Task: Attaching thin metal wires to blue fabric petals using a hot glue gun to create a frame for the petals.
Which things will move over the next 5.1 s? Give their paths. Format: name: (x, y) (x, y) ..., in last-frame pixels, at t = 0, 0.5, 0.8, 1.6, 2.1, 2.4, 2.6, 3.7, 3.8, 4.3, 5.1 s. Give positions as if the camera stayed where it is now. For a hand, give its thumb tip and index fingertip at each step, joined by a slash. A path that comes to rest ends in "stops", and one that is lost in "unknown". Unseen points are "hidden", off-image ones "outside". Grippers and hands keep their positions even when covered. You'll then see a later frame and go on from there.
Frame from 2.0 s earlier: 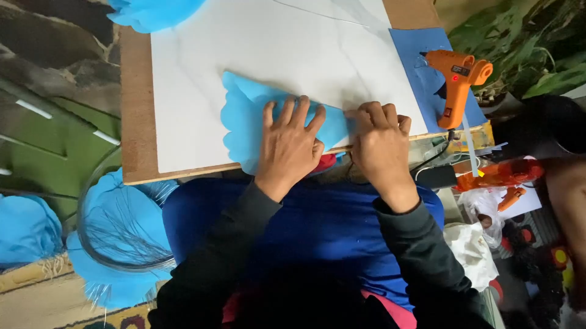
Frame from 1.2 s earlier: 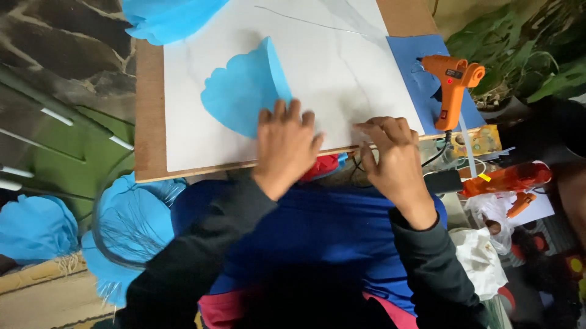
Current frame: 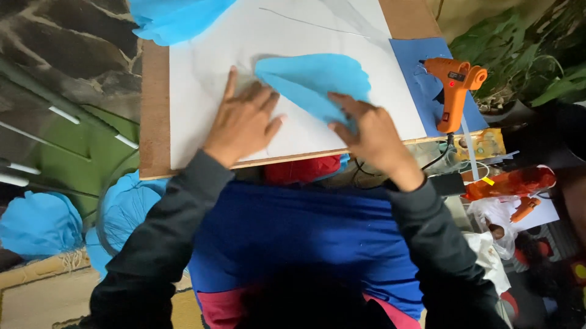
blue fabric petal with wire: (318, 84) (320, 95) (320, 99) (333, 102) (306, 104) (290, 110) (290, 108) (279, 106) (278, 107) (268, 105) (266, 102)
orange hot glue gun: (455, 82) (455, 82) (455, 82) (455, 82) (451, 84) (481, 82) (487, 78) (311, 78) (296, 82) (271, 87) (293, 81)
left hand: (278, 118)/(273, 95) (267, 117)/(291, 90) (268, 118)/(293, 94) (301, 77)/(296, 47) (254, 119)/(252, 75) (237, 127)/(228, 102) (258, 150)/(255, 139) (262, 144)/(245, 122) (262, 144)/(245, 121) (261, 142)/(243, 120) (230, 138)/(224, 117)
right hand: (335, 128)/(328, 97) (296, 164)/(296, 139) (287, 174)/(287, 154) (452, 122)/(471, 103) (436, 103)/(449, 110) (460, 101)/(466, 101) (468, 103)/(490, 93) (324, 104)/(318, 95) (311, 106)/(310, 101) (287, 103)/(300, 103) (303, 99)/(307, 103)

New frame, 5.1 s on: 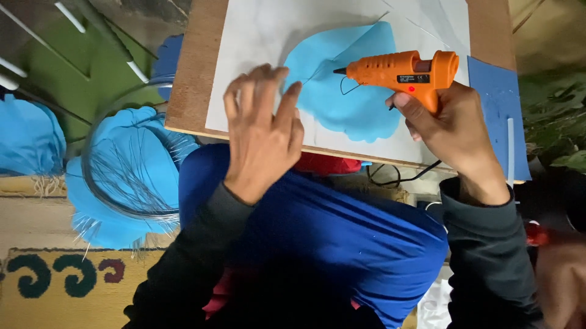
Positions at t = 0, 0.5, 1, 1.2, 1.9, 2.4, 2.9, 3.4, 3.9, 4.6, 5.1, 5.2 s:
orange hot glue gun: (407, 77) (429, 96) (422, 97) (393, 85) (356, 74) (358, 74) (361, 71) (366, 69) (368, 66) stops
left hand: (292, 113)/(295, 87) (306, 103)/(305, 75) (287, 96)/(286, 60) (289, 101)/(289, 75) (288, 101)/(289, 94) (290, 100)/(290, 95) (289, 100)/(289, 96) (289, 103)/(291, 94) (293, 80)/(310, 59) (300, 89)/(305, 66) stops
right hand: (396, 99)/(394, 104) (415, 116)/(411, 119) (410, 118)/(404, 121) (385, 110)/(390, 117) (354, 94)/(373, 106) (356, 93)/(375, 106) (359, 90)/(378, 102) (364, 87)/(380, 96) (365, 86)/(383, 93) (367, 81)/(382, 86) (365, 80)/(383, 90) (366, 80)/(381, 85)

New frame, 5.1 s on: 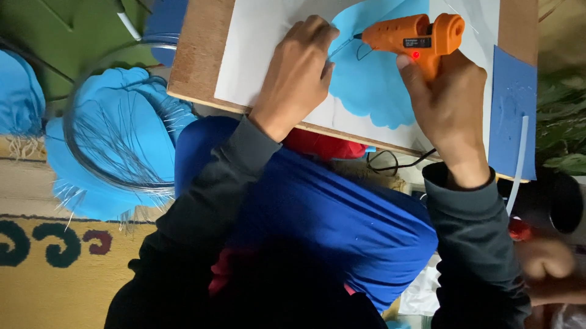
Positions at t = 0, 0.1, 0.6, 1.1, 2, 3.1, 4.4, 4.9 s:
blue fabric petal with wire: (377, 62) (377, 62) (375, 64) (377, 61) (380, 60) (383, 61) (397, 70) (403, 79)
orange hot glue gun: (414, 40) (414, 40) (416, 40) (421, 38) (436, 39) (420, 45) (541, 89) (551, 128)
left hand: (326, 61)/(335, 36) (326, 61)/(335, 33) (327, 60)/(333, 34) (328, 60)/(334, 33) (328, 62)/(333, 36) (332, 66)/(338, 37) (345, 77)/(346, 59) (342, 71)/(358, 47)
right hand: (404, 60)/(421, 75) (405, 60)/(419, 69) (406, 61)/(426, 70) (410, 56)/(425, 67) (420, 59)/(431, 68) (408, 64)/(421, 80) (556, 97)/(502, 84) (533, 135)/(543, 141)

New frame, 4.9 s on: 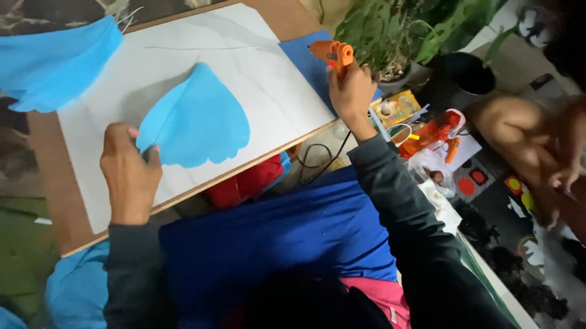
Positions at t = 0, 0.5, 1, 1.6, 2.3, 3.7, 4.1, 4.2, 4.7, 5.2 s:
blue fabric petal with wire: (197, 121) (182, 125) (166, 134) (151, 132) (164, 143) (171, 147) (169, 147) (170, 147) (167, 148) (164, 146)
left hand: (153, 151)/(136, 135) (137, 142)/(108, 95) (143, 148)/(86, 82) (171, 157)/(153, 136) (137, 143)/(123, 114) (153, 147)/(138, 125) (148, 152)/(126, 125) (149, 154)/(126, 125) (146, 153)/(116, 127) (144, 149)/(108, 121)
right hand: (332, 69)/(343, 66) (329, 79)/(344, 70) (215, 114)/(191, 73) (173, 118)/(143, 99) (175, 128)/(148, 116) (191, 129)/(170, 125) (191, 135)/(167, 125) (190, 135)/(168, 125) (187, 135)/(171, 122) (184, 136)/(169, 116)

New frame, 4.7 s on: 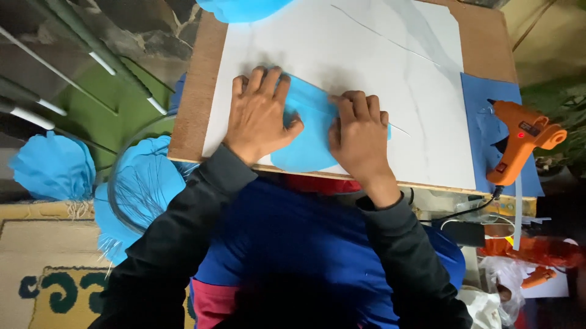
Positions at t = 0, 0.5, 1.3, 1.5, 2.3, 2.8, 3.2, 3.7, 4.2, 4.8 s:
left hand: (295, 117)/(287, 80) (296, 113)/(286, 72) (298, 114)/(303, 83) (302, 115)/(307, 94) (308, 115)/(316, 91) (308, 116)/(313, 87) (308, 118)/(312, 87) (307, 119)/(306, 84) (296, 107)/(298, 76) (301, 113)/(310, 92)
right hand: (339, 124)/(334, 103) (336, 122)/(337, 98) (340, 127)/(330, 98) (339, 128)/(332, 97) (339, 121)/(327, 90) (327, 118)/(326, 88) (331, 122)/(325, 95) (328, 124)/(322, 95) (331, 122)/(323, 95) (325, 124)/(323, 89)

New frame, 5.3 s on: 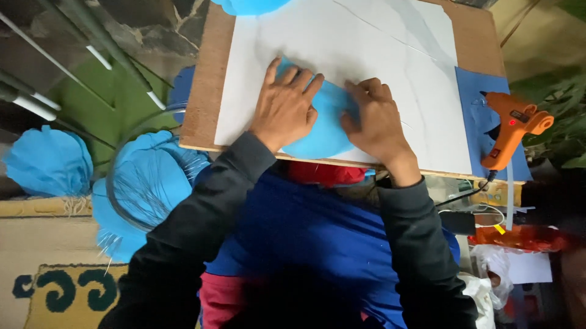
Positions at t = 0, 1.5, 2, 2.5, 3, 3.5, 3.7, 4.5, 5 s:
blue fabric petal with wire: (325, 114) (318, 113) (318, 113) (318, 113) (318, 113) (312, 109) (314, 103) (373, 102) (370, 98)
left hand: (310, 103)/(317, 74) (299, 91)/(305, 58) (246, 192)/(246, 178) (286, 219)/(275, 207) (236, 238)/(248, 237) (294, 251)/(302, 238) (291, 250)/(298, 234) (286, 230)/(285, 212) (392, 158)/(370, 129)
right hand: (348, 118)/(347, 84) (353, 123)/(365, 73) (365, 221)/(379, 195) (349, 240)/(354, 215) (428, 142)/(422, 124) (368, 109)/(374, 105) (372, 114)/(375, 112) (350, 220)/(340, 203) (413, 128)/(401, 118)

